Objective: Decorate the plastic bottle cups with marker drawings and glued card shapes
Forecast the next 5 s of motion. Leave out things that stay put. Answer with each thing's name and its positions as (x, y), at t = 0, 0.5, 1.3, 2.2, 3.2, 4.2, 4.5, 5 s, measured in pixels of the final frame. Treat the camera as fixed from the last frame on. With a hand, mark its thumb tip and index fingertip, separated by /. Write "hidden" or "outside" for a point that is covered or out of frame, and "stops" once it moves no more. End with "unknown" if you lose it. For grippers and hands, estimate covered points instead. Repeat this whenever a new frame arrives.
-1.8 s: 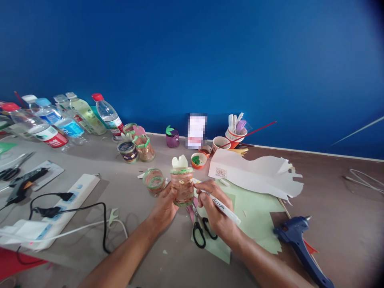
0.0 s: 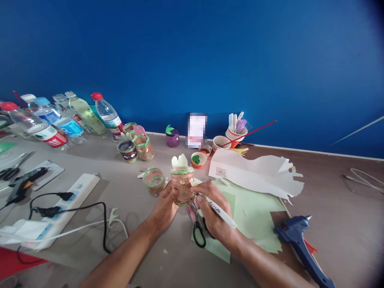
white acrylic marker with yellow tip: (217, 210) (220, 204) (222, 200) (221, 201) (218, 203) (217, 205) (220, 197) (216, 212)
right hand: (201, 196)/(191, 193) (205, 191)/(195, 188) (207, 188)/(202, 179) (206, 190)/(199, 187) (204, 192)/(196, 187) (203, 194)/(195, 187) (204, 188)/(198, 184) (200, 200)/(192, 191)

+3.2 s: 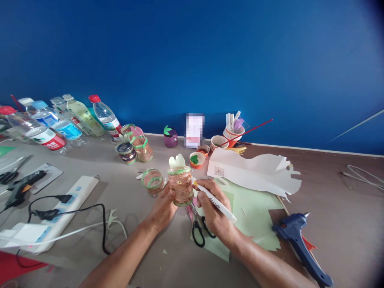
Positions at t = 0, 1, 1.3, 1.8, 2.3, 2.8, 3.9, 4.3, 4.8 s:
white acrylic marker with yellow tip: (215, 202) (214, 204) (217, 196) (213, 211) (208, 211) (204, 212) (203, 215) (206, 213) (201, 215)
right hand: (201, 192)/(194, 187) (200, 194)/(192, 187) (202, 188)/(196, 184) (197, 199)/(189, 191) (194, 199)/(186, 191) (192, 201)/(183, 193) (191, 203)/(181, 195) (194, 200)/(185, 192) (191, 204)/(181, 195)

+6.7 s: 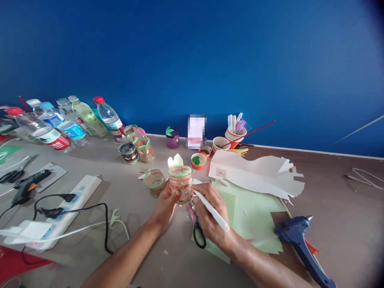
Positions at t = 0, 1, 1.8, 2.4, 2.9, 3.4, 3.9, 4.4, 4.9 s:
white acrylic marker with yellow tip: (211, 210) (229, 190) (219, 211) (216, 211) (219, 207) (221, 205) (214, 211) (210, 214) (214, 210)
left hand: (181, 190)/(185, 181) (176, 187)/(185, 177) stops
right hand: (197, 198)/(189, 190) (217, 180)/(214, 171) (200, 198)/(189, 197) (199, 199)/(189, 197) (201, 195)/(191, 196) (204, 192)/(194, 193) (198, 202)/(192, 197) (196, 206)/(185, 201) (199, 202)/(190, 198)

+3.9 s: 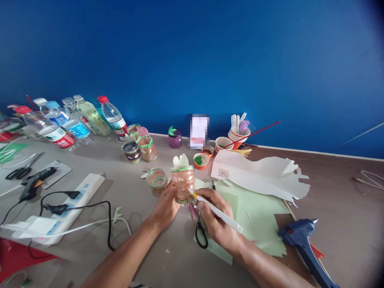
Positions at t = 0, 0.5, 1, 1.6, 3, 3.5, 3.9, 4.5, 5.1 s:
white acrylic marker with yellow tip: (217, 211) (212, 214) (217, 210) (223, 205) (217, 209) (220, 204) (224, 199) (239, 188) (232, 196)
right hand: (200, 201)/(195, 196) (198, 206)/(188, 200) (201, 202)/(192, 198) (206, 198)/(197, 196) (200, 201)/(191, 198) (204, 199)/(196, 195) (205, 194)/(199, 192) (225, 177)/(217, 168) (215, 185)/(203, 189)

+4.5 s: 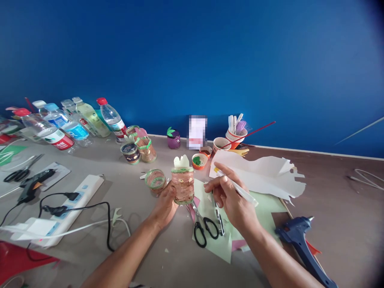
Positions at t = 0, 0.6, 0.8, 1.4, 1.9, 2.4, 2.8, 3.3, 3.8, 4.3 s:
copper-painted plastic cup with pale card petals: (183, 186) (183, 185) (182, 185) (183, 185) (185, 187) (186, 190) (189, 185) (174, 152) (150, 124) (140, 117)
white acrylic marker with yellow tip: (236, 186) (229, 194) (225, 197) (224, 197) (237, 183) (202, 180) (204, 177) (186, 145) (160, 117) (147, 111)
left hand: (175, 187)/(186, 179) (175, 187)/(188, 179) (174, 188)/(187, 179) (176, 188)/(187, 180) (178, 190)/(188, 179) (181, 193)/(190, 179) (174, 192)/(188, 178) (179, 187)/(189, 188) (180, 191)/(192, 194) (179, 189)/(194, 194)
right hand: (222, 176)/(214, 167) (212, 184)/(201, 188) (206, 186)/(197, 191) (205, 187)/(196, 192) (222, 172)/(215, 164) (198, 180)/(181, 174) (198, 177)/(185, 173) (182, 148)/(171, 143) (155, 121)/(150, 116) (143, 116)/(139, 113)

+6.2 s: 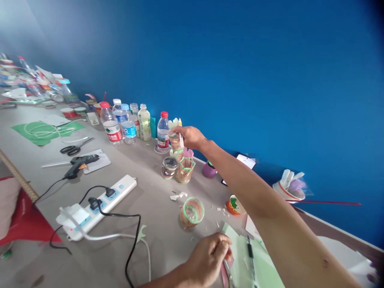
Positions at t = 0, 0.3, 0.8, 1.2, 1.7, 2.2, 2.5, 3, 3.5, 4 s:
white acrylic marker with yellow tip: (181, 134) (190, 132) (201, 168) (196, 171) (200, 163) (199, 154) (200, 153) (196, 152) (171, 166) (203, 151)
copper-painted plastic cup with pink heart: (185, 170) (185, 170) (185, 170) (185, 170) (192, 164) (192, 158) (194, 155) (194, 156) (194, 156) hidden
short dark-painted plastic cup: (170, 167) (170, 167) (170, 167) (170, 167) (170, 167) (170, 167) (170, 167) (170, 167) (168, 168) (194, 152)
right hand: (177, 139)/(173, 134) (183, 135)/(179, 129) (198, 171)/(189, 165) (195, 174)/(186, 167) (197, 165)/(191, 160) (196, 157)/(191, 152) (199, 156)/(193, 150) (192, 157)/(186, 149) (169, 169)/(166, 167) (200, 153)/(195, 148)

